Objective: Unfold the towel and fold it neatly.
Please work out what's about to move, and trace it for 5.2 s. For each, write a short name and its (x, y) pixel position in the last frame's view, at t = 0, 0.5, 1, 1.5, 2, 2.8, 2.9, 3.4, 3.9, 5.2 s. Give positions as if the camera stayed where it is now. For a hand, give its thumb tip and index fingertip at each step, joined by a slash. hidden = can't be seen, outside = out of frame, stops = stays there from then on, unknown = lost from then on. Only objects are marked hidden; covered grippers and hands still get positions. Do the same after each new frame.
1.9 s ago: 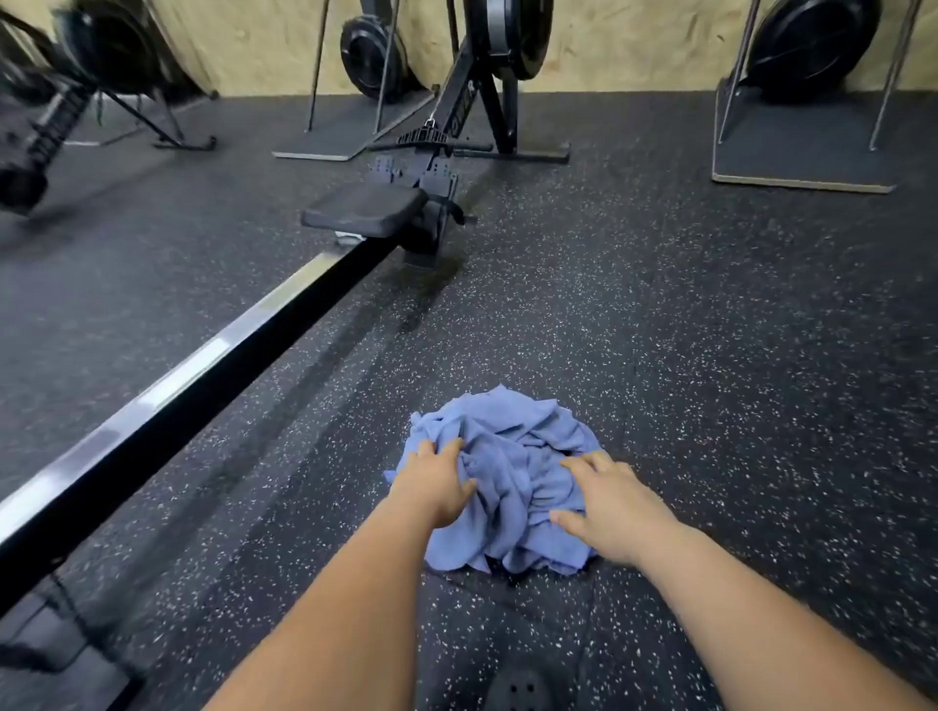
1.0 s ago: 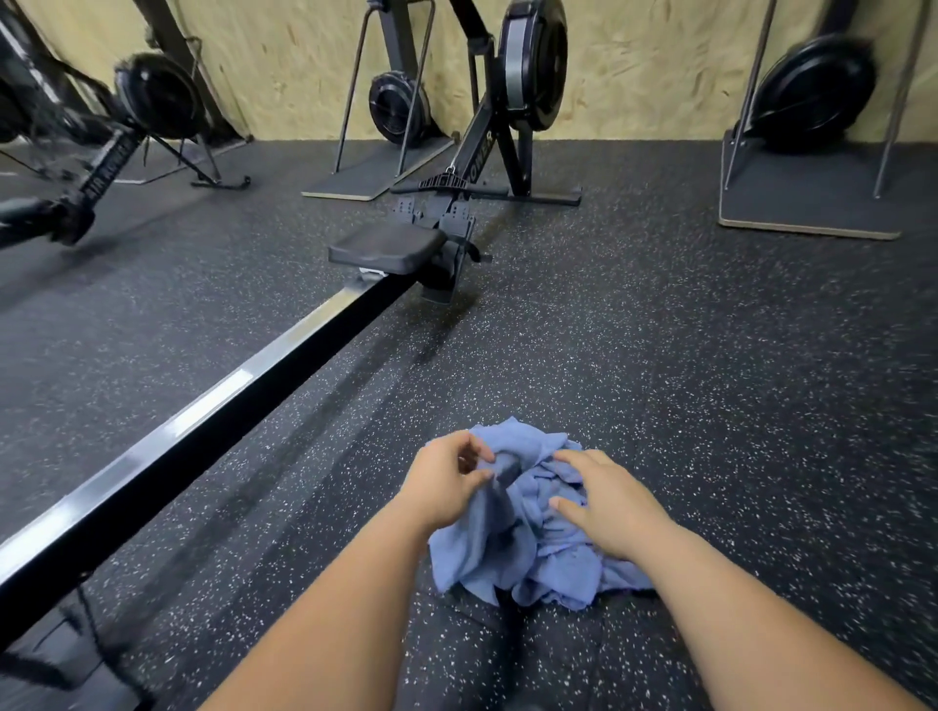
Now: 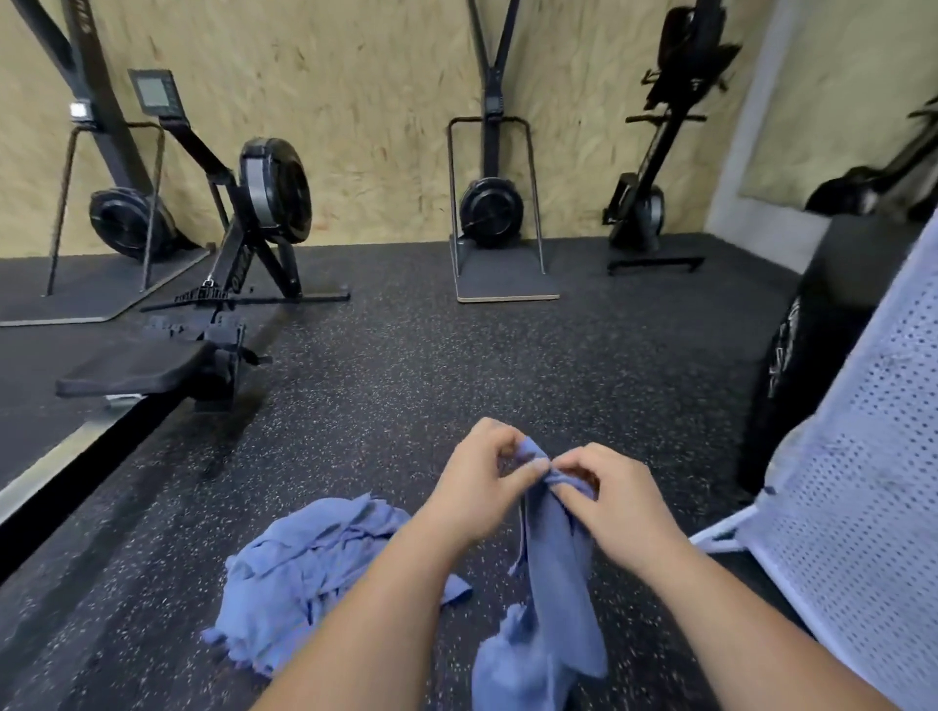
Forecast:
blue Yoga Fitness towel: (554, 586) (596, 613) (531, 563) (543, 478) (514, 501) (533, 513) (528, 510) (528, 460) (544, 512) (519, 493)
left hand: (542, 464)/(542, 462) (536, 495)/(531, 489) (452, 453)/(446, 463) (501, 438)/(504, 407) (463, 416)/(467, 421) (491, 441)/(498, 444) (475, 434)/(483, 439) (411, 418)/(418, 423) (495, 445)/(500, 422) (437, 399)/(440, 391)
right hand: (557, 490)/(546, 477) (560, 511)/(553, 507) (550, 496)/(558, 500) (534, 435)/(540, 441) (550, 444)/(555, 443) (550, 455)/(559, 454) (561, 448)/(569, 447) (608, 434)/(615, 438) (552, 448)/(536, 438) (596, 475)/(606, 473)

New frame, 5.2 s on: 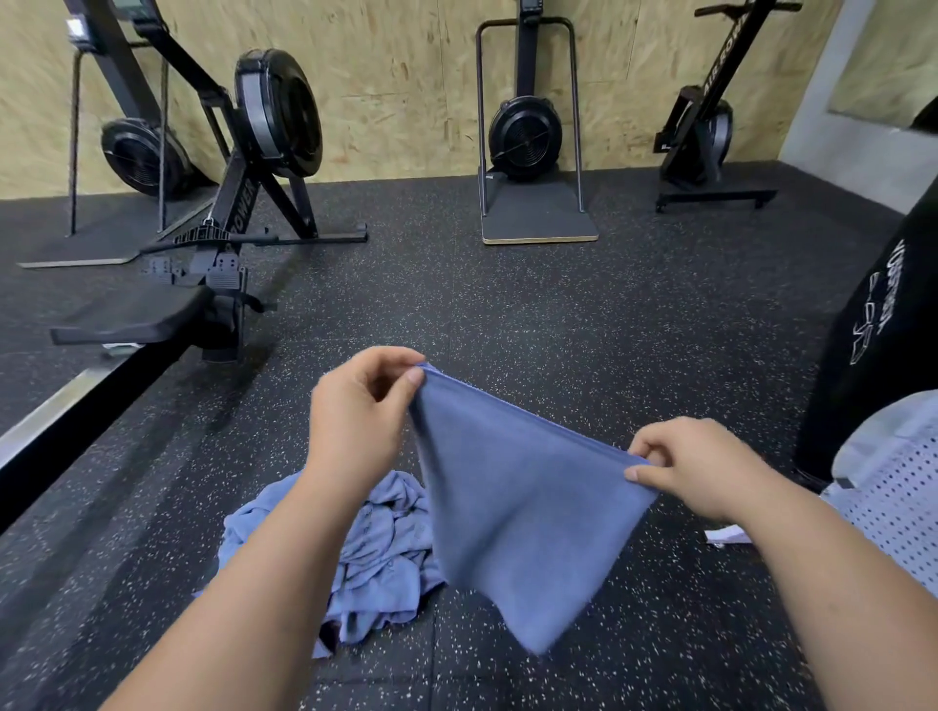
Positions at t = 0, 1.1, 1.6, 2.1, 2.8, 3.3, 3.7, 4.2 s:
blue Yoga Fitness towel: (520, 498) (531, 436) (544, 440) (545, 505) (534, 521) (552, 485) (578, 462) (555, 477)
left hand: (416, 375)/(420, 364) (377, 379)/(381, 374) (384, 373)/(389, 378) (485, 409)/(480, 421) (519, 417)/(535, 432) (507, 439)/(510, 421) (526, 460)/(514, 429) (500, 416)/(492, 408)
right hand: (626, 474)/(640, 474) (679, 372)/(678, 358) (696, 348)/(691, 355) (598, 401)/(603, 412) (542, 427)/(536, 417) (572, 408)/(571, 403) (594, 387)/(591, 380) (630, 398)/(624, 401)

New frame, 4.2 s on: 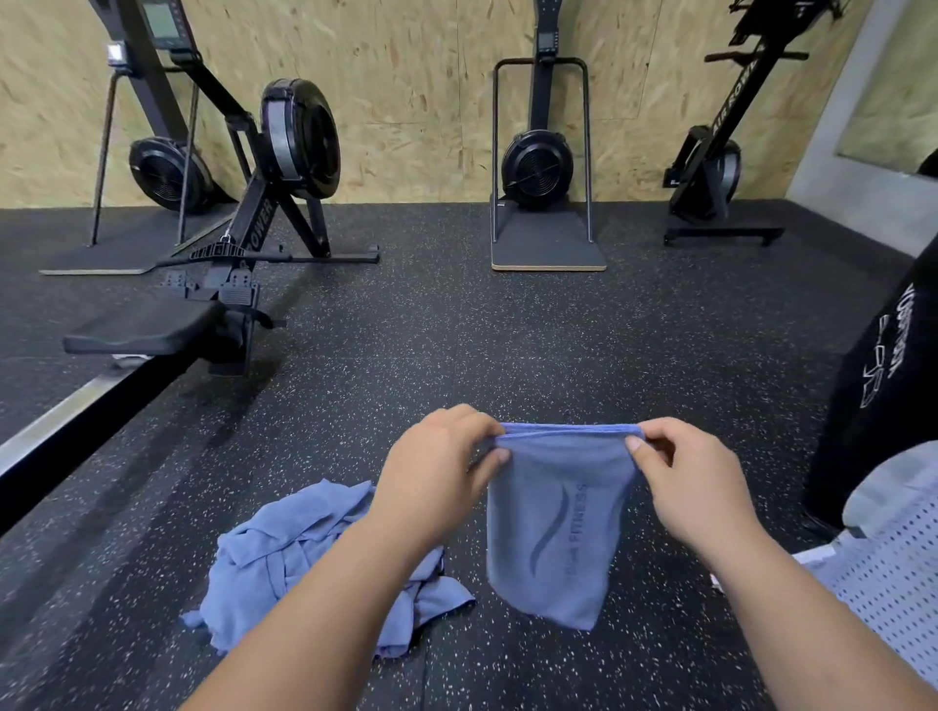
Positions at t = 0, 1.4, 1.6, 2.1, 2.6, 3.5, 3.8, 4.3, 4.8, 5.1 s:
blue Yoga Fitness towel: (557, 516) (525, 528) (509, 490) (503, 462) (500, 468) (497, 449) (512, 439) (556, 473) (550, 454) (544, 447)
left hand: (503, 450)/(496, 441) (519, 424)/(520, 423) (462, 385)/(469, 380) (370, 400)/(378, 393) (367, 410)/(376, 430) (375, 378)/(380, 373) (379, 375)/(387, 371) (418, 389)/(415, 380) (401, 390)/(388, 358) (432, 399)/(423, 374)
right hand: (636, 438)/(629, 440) (557, 543)/(550, 503) (578, 545)/(570, 518) (614, 443)/(618, 438) (610, 477)/(617, 461) (623, 480)/(640, 486) (645, 433)/(657, 443) (681, 411)/(695, 405) (670, 416)/(661, 386) (648, 451)/(646, 414)

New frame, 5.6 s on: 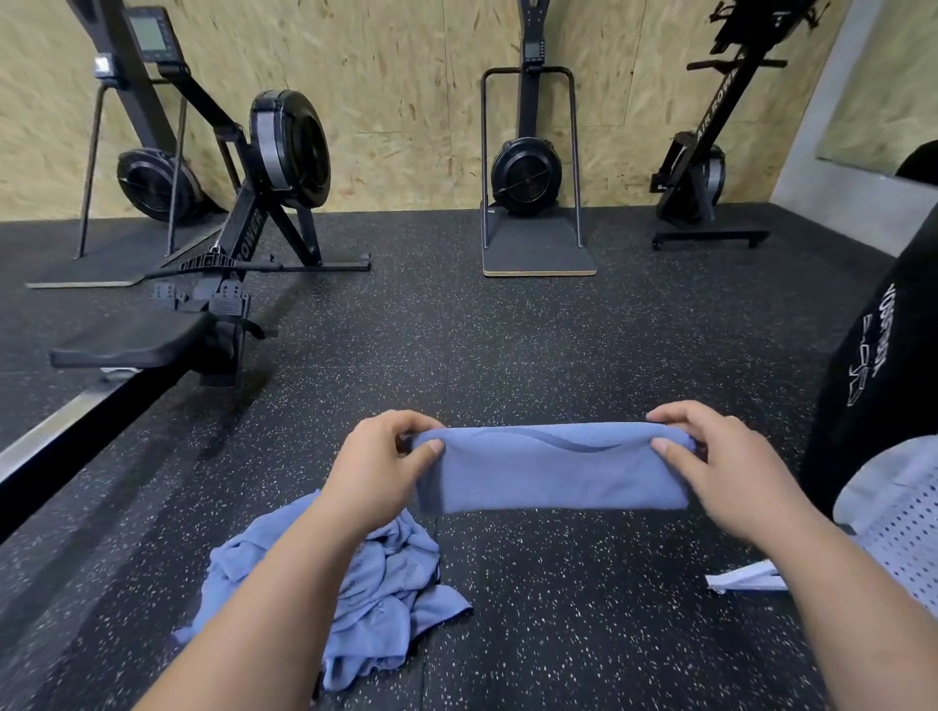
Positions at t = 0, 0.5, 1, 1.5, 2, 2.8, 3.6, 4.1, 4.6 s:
blue Yoga Fitness towel: (554, 468) (554, 467) (547, 456) (547, 463) (525, 458) (628, 546) (671, 599) (675, 599) (676, 580)
left hand: (434, 443)/(441, 437) (420, 406)/(425, 431) (427, 425)/(422, 456) (496, 430)/(487, 434) (512, 438)/(492, 459) (607, 565)/(610, 514) (656, 594)/(659, 560) (662, 612)/(651, 571) (565, 568)/(547, 529)
right hand: (658, 444)/(647, 423) (650, 418)/(647, 429) (654, 434)/(652, 458) (586, 431)/(599, 434) (552, 467)/(535, 451) (648, 561)/(637, 517) (690, 592)/(688, 567) (691, 613)/(693, 583) (608, 544)/(615, 529)

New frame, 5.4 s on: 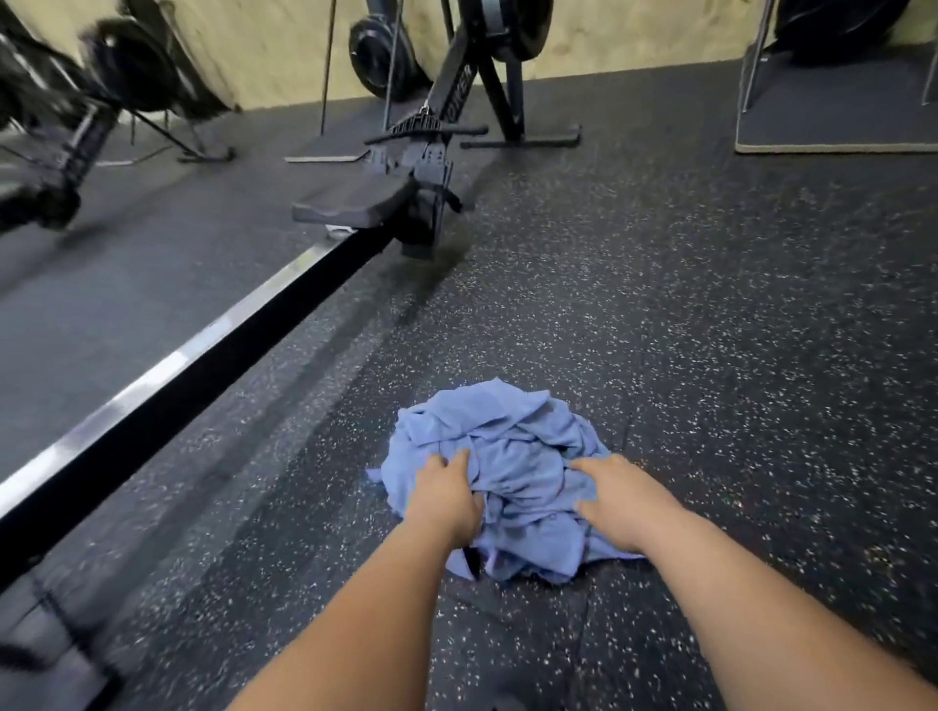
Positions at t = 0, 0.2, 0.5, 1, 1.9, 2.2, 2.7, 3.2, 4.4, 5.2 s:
blue Yoga Fitness towel: hidden hidden (447, 516) (435, 487) outside outside outside outside outside outside
left hand: (476, 492)/(461, 449) (457, 477)/(445, 431) (449, 469)/(437, 436) (447, 384)/(448, 391) outside outside outside/(929, 605) (841, 432)/(819, 428) outside outside
right hand: (578, 499)/(572, 457) (561, 490)/(558, 451) (561, 495)/(560, 455) (563, 469)/(558, 426) outside/(932, 571) outside outside outside outside outside

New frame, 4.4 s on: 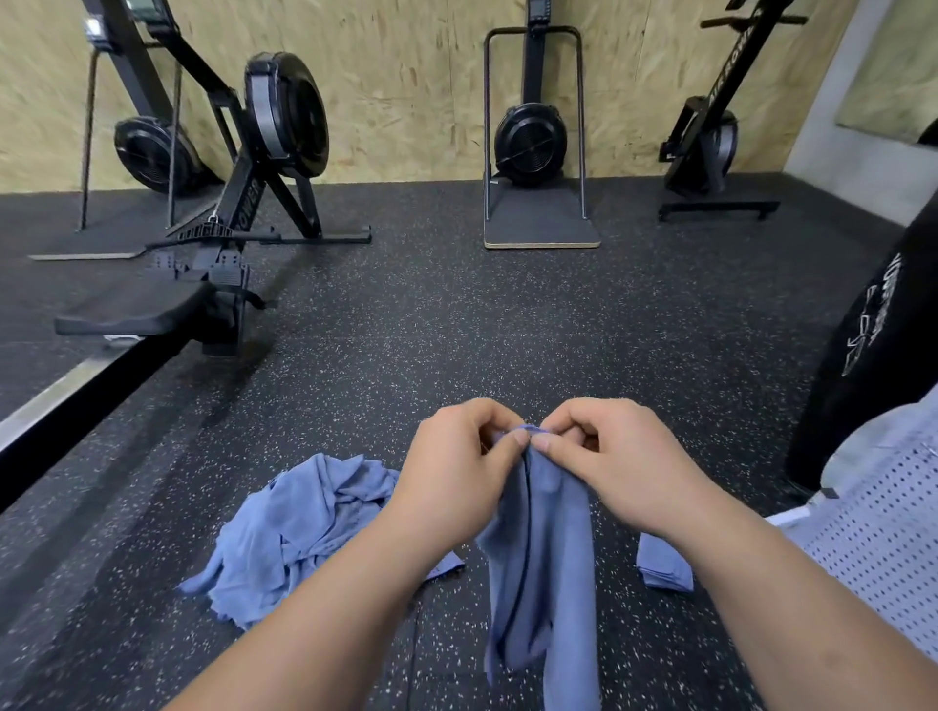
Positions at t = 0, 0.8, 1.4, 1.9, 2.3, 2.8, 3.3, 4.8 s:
blue Yoga Fitness towel: (545, 564) (536, 534) (536, 493) (509, 479) (537, 483) (504, 559) (519, 502) (513, 446)
left hand: (522, 432)/(523, 439) (515, 435)/(523, 424) (514, 436)/(518, 433) (440, 399)/(443, 409) (471, 413)/(477, 396) (516, 423)/(518, 406) (496, 420)/(506, 402) (385, 364)/(389, 363)
right hand: (536, 442)/(542, 449) (521, 429)/(523, 430) (528, 443)/(533, 443) (608, 399)/(616, 405) (570, 418)/(552, 409) (530, 440)/(546, 439) (543, 447)/(547, 443) (668, 367)/(662, 357)

